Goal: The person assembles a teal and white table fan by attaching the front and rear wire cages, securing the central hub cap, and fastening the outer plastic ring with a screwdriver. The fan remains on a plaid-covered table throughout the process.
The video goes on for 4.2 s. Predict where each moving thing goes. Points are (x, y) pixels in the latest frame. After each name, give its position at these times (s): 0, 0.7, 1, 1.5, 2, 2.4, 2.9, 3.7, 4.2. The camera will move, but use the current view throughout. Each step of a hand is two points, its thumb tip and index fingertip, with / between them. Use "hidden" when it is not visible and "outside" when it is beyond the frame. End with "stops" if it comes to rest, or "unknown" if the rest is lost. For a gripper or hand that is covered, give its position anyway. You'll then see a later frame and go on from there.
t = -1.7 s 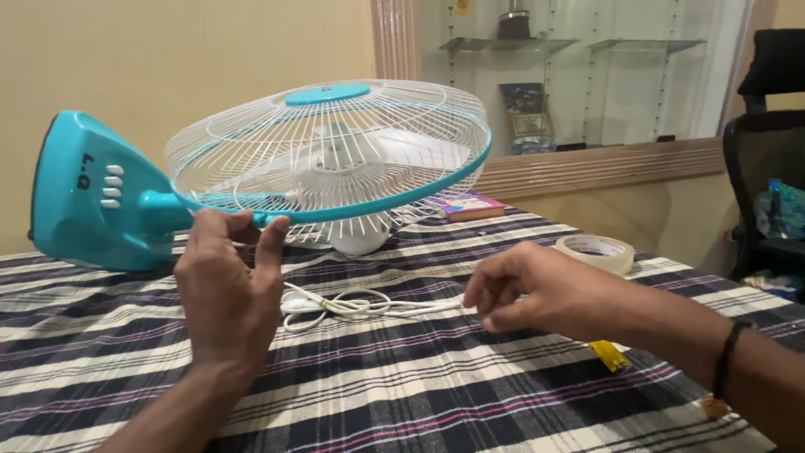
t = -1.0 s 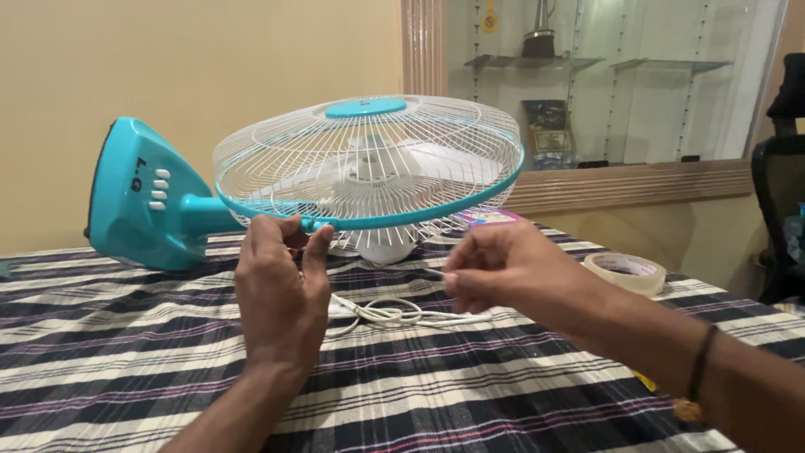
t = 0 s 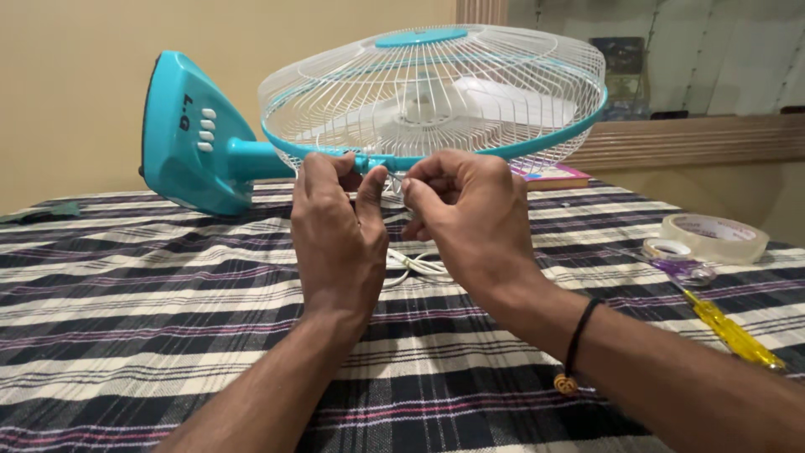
right hand: (405, 182)/(404, 185) (399, 176)/(395, 180) (398, 166)/(409, 170) (402, 164)/(405, 165) (400, 177)/(401, 167) (402, 171)/(405, 174) (402, 173)/(410, 174) (411, 187)/(420, 141) (556, 247)/(575, 258)

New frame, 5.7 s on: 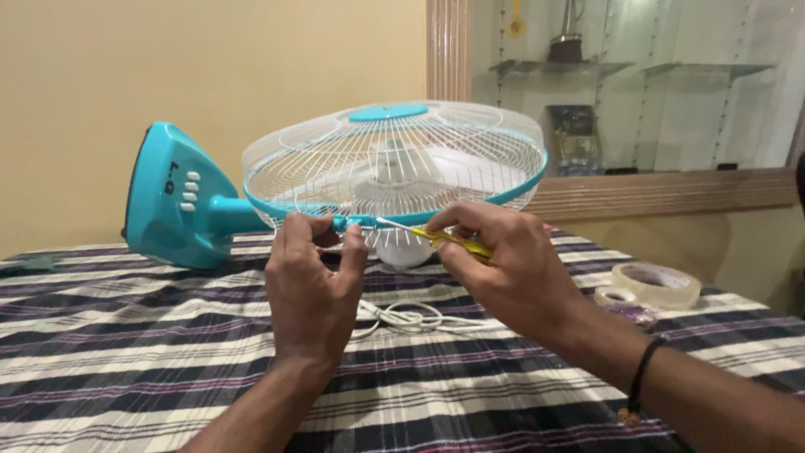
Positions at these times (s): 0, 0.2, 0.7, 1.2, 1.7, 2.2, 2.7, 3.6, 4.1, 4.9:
yellow screwdriver: (447, 239) (446, 251) (446, 257) (439, 254) (434, 256) (439, 262) (432, 253) (423, 238) (424, 267) (415, 243)
right hand: (446, 247)/(438, 235) (445, 252)/(434, 237) (445, 261)/(432, 245) (446, 256)/(430, 242) (456, 255)/(438, 250) (440, 229)/(430, 257) (431, 260)/(433, 253) (439, 236)/(437, 238) (431, 231)/(427, 286) (427, 239)/(441, 238)

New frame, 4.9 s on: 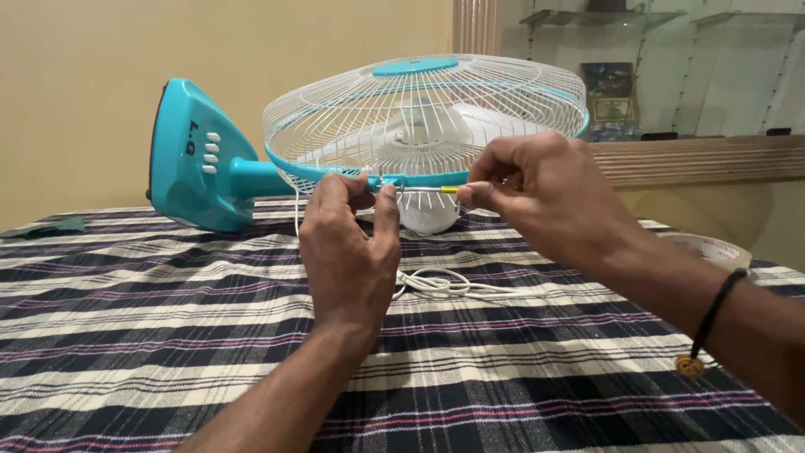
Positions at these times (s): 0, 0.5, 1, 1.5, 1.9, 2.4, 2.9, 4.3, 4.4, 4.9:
right hand: (460, 195)/(473, 194) (456, 187)/(461, 217) (464, 193)/(463, 200) (446, 194)/(462, 232) (457, 218)/(467, 207) (466, 208)/(461, 195) (466, 192)/(463, 190) (455, 211)/(465, 190) (453, 212)/(465, 192) (454, 198)/(455, 203)

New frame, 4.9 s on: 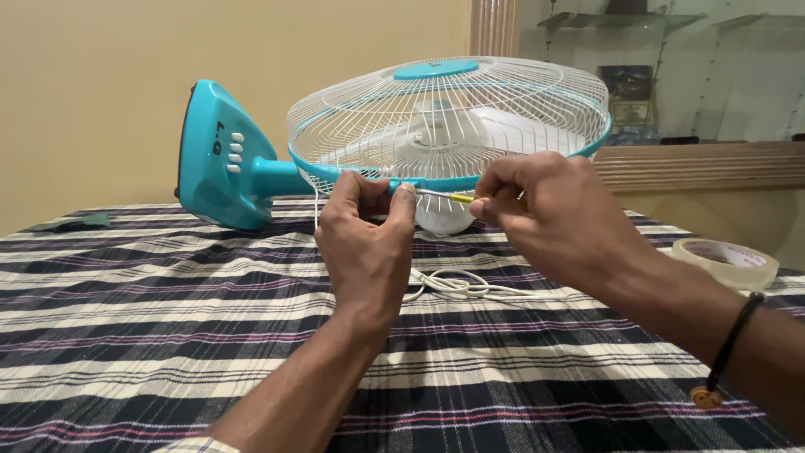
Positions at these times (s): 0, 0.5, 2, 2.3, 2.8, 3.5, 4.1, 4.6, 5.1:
yellow screwdriver: (467, 199) (465, 217) (466, 194) (465, 196) (463, 202) (715, 62) (622, 125) (629, 136) (628, 135)
left hand: (408, 187)/(393, 199) (406, 196)/(394, 208) (403, 171)/(401, 180) (416, 172)/(405, 182) (410, 180)/(404, 187) (410, 186)/(402, 191) (396, 188)/(389, 192) (353, 193)/(355, 196) (327, 204)/(331, 212)
right hand: (473, 202)/(473, 207) (464, 210)/(476, 243) (473, 196)/(482, 213) (471, 201)/(482, 207) (470, 207)/(484, 225) (670, 72)/(644, 104) (611, 73)/(592, 118) (602, 88)/(574, 120) (587, 99)/(576, 124)

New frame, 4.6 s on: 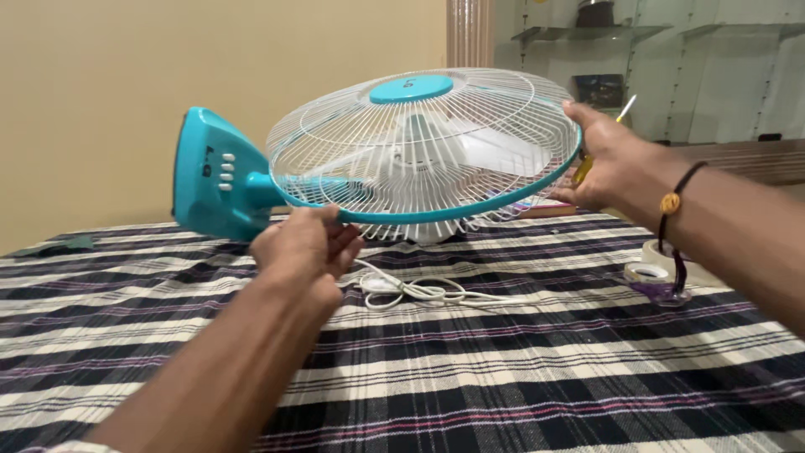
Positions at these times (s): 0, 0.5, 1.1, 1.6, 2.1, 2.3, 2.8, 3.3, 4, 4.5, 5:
yellow screwdriver: (596, 147) (594, 147) (455, 146) (366, 247) (362, 244) (365, 248) (365, 250) (365, 242) (358, 248) (361, 260) (359, 257)
left hand: (328, 211)/(331, 213) (303, 222)/(308, 229) (307, 219)/(310, 228) (309, 217)/(310, 226) (311, 216)/(311, 227) (310, 216)/(312, 227) (311, 216)/(312, 227) (300, 211)/(310, 223) (307, 212)/(307, 223) (305, 210)/(311, 219) (314, 207)/(314, 214)
right hand: (568, 102)/(545, 132) (552, 114)/(546, 137) (425, 159)/(451, 181) (367, 256)/(385, 256) (370, 251)/(383, 261) (376, 258)/(380, 261) (373, 260)/(376, 258) (371, 256)/(380, 241) (367, 247)/(379, 277) (378, 260)/(342, 271) (376, 254)/(334, 270)

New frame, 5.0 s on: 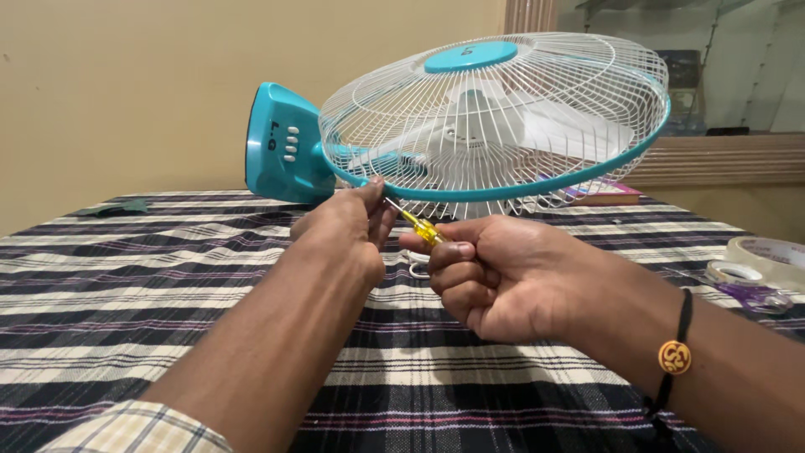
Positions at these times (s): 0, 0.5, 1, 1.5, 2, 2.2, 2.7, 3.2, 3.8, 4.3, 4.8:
yellow screwdriver: (425, 230) (460, 179) (442, 205) (442, 210) (442, 208) (440, 206) (429, 222) (460, 177) (436, 205) stops
right hand: (443, 229)/(399, 243) (466, 170)/(464, 200) (446, 220)/(447, 209) (441, 219)/(443, 207) (441, 221)/(441, 206) (444, 218)/(444, 206) (452, 213)/(420, 245) (478, 169)/(460, 203) (436, 224)/(442, 205) stops

